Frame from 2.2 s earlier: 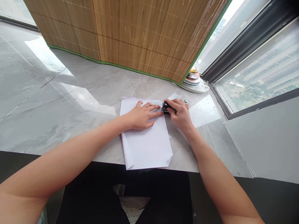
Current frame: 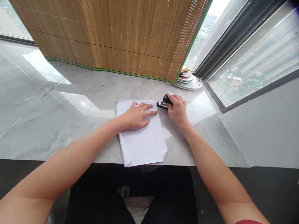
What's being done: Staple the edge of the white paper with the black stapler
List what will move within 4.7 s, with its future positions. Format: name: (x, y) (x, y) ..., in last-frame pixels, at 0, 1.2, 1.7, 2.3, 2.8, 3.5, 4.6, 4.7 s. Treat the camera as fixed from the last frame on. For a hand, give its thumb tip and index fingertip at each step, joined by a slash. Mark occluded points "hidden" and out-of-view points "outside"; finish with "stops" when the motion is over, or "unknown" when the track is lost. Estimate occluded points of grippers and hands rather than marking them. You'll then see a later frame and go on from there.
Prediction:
black stapler: (165, 103) (141, 118) (138, 114) (176, 121) (174, 120) (105, 116) (99, 118) (100, 117)
white paper: (141, 133) (141, 133) (137, 132) (172, 131) (170, 130) (100, 132) (97, 133) (97, 133)
left hand: (149, 120)/(157, 113) (112, 87)/(112, 93) unknown
right hand: (168, 103)/(164, 96) (182, 109)/(183, 115) (137, 122)/(136, 111) (192, 110)/(185, 114) (174, 104)/(176, 98) (105, 98)/(107, 89) (98, 119)/(107, 110) (96, 121)/(106, 121)

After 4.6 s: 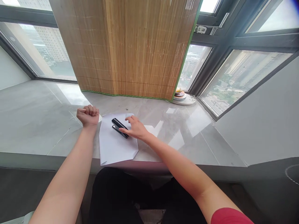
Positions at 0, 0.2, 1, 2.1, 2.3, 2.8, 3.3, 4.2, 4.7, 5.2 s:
black stapler: (120, 128) (120, 127) (160, 124) (156, 127) (157, 127) (159, 120) (161, 124) (159, 131) stops
white paper: (118, 139) (118, 139) (157, 136) stops
strip of metal staples: hidden hidden hidden hidden hidden hidden (140, 115) (150, 115) (178, 111) (180, 112)
left hand: (86, 108)/(84, 114) (87, 107)/(85, 114) (137, 116)/(131, 117) (140, 119)/(134, 120) (139, 120)/(133, 120) (145, 109)/(151, 116) (142, 114)/(143, 110) (150, 114)/(148, 112) (132, 115)/(132, 111) (130, 115)/(132, 111)
right hand: (120, 128)/(124, 122) (118, 130)/(123, 130) (160, 129)/(164, 128) (167, 126)/(161, 125) (162, 126)/(159, 124) (164, 125)/(158, 123) (162, 127)/(162, 122) (152, 117)/(150, 122) (179, 112)/(178, 113) (165, 121)/(163, 124)

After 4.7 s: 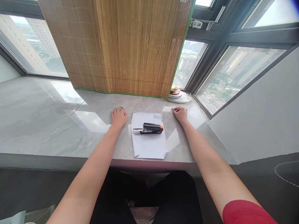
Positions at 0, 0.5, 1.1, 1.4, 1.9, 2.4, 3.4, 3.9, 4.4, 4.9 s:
black stapler: (152, 129) (152, 129) (155, 122) (155, 120) (155, 121) (155, 121) (155, 122) (150, 129) (150, 130) (148, 130)
strip of metal staples: (121, 108) (121, 108) (122, 109) (137, 113) (144, 120) hidden hidden hidden hidden hidden
left hand: (126, 113)/(126, 109) (124, 113)/(126, 109) (122, 110)/(125, 109) (138, 113)/(139, 113) (147, 121)/(145, 121) (147, 122)/(145, 122) (147, 118)/(143, 115) (131, 105)/(132, 113) (136, 111)/(137, 112) (139, 115)/(139, 112)
right hand: (174, 110)/(173, 111) (157, 119)/(156, 122) (155, 124)/(154, 119) (156, 123)/(155, 117) (154, 123)/(153, 119) (155, 122)/(153, 119) (155, 124)/(153, 119) (155, 122)/(156, 123) (159, 121)/(161, 121) (149, 134)/(145, 124)

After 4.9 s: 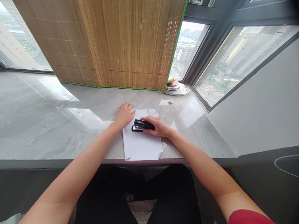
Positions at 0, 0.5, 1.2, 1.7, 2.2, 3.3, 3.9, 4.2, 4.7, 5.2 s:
black stapler: (143, 126) (159, 108) (164, 110) (163, 111) (162, 111) (162, 112) (160, 113) (165, 110) (170, 106) (141, 119)
left hand: (133, 109)/(134, 107) (141, 106)/(141, 109) (143, 105)/(144, 107) (152, 122)/(159, 118) (152, 122)/(159, 118) (152, 122)/(159, 118) (152, 122)/(159, 119) (152, 121)/(159, 118) (153, 115)/(157, 110) (121, 87)/(121, 99)
right hand: (144, 130)/(140, 119) (159, 110)/(158, 102) (163, 112)/(159, 106) (162, 110)/(157, 106) (162, 111)/(156, 107) (162, 112)/(155, 108) (162, 113)/(156, 113) (166, 109)/(160, 106) (168, 108)/(169, 104) (140, 119)/(143, 118)

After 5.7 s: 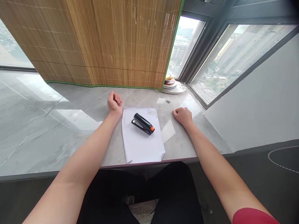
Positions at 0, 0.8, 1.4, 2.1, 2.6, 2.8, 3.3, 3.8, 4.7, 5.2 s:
black stapler: (143, 124) (168, 118) (171, 120) (126, 120) (102, 123) (102, 123) (100, 121) (135, 116) (139, 118) (140, 118)
white paper: (143, 136) (169, 130) (170, 129) (124, 131) (100, 136) (100, 136) (100, 136) (134, 130) (137, 133) (137, 133)
left hand: (114, 88)/(115, 100) (120, 89)/(116, 98) (118, 87)/(115, 100) (63, 100)/(58, 110) (49, 104)/(51, 115) (51, 104)/(52, 115) (51, 104)/(51, 115) (52, 100)/(53, 113) (124, 114)/(125, 114) (120, 111)/(124, 112)
right hand: (175, 111)/(177, 117) (165, 121)/(169, 121) (182, 107)/(182, 110) (126, 105)/(130, 99) (116, 102)/(119, 107) (145, 106)/(146, 111) (94, 130)/(99, 123) (136, 124)/(135, 122) (141, 120)/(137, 115) (150, 114)/(144, 114)

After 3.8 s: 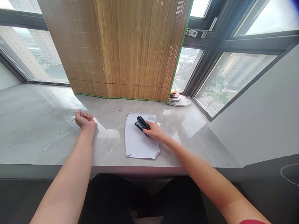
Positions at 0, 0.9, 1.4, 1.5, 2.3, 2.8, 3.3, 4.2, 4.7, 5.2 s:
black stapler: (143, 124) (146, 126) (147, 126) (147, 126) (145, 121) (148, 125) (147, 130) stops
strip of metal staples: hidden hidden hidden hidden hidden (128, 117) (142, 114) (165, 111) (172, 113) (172, 113)
left hand: (82, 107)/(80, 118) (134, 121)/(135, 121) (131, 119)/(134, 120) (129, 118)/(133, 117) (130, 112)/(138, 119) (129, 114)/(132, 113) (137, 117)/(140, 113) (121, 111)/(123, 109) (118, 115)/(123, 112) (124, 113)/(126, 112)
right hand: (144, 131)/(143, 129) (148, 127)/(145, 123) (156, 123)/(152, 122) (156, 123)/(152, 122) (151, 124)/(143, 124) (148, 129)/(148, 125) (151, 119)/(146, 118) (166, 112)/(164, 110) (168, 119)/(167, 119) (147, 133)/(144, 124)

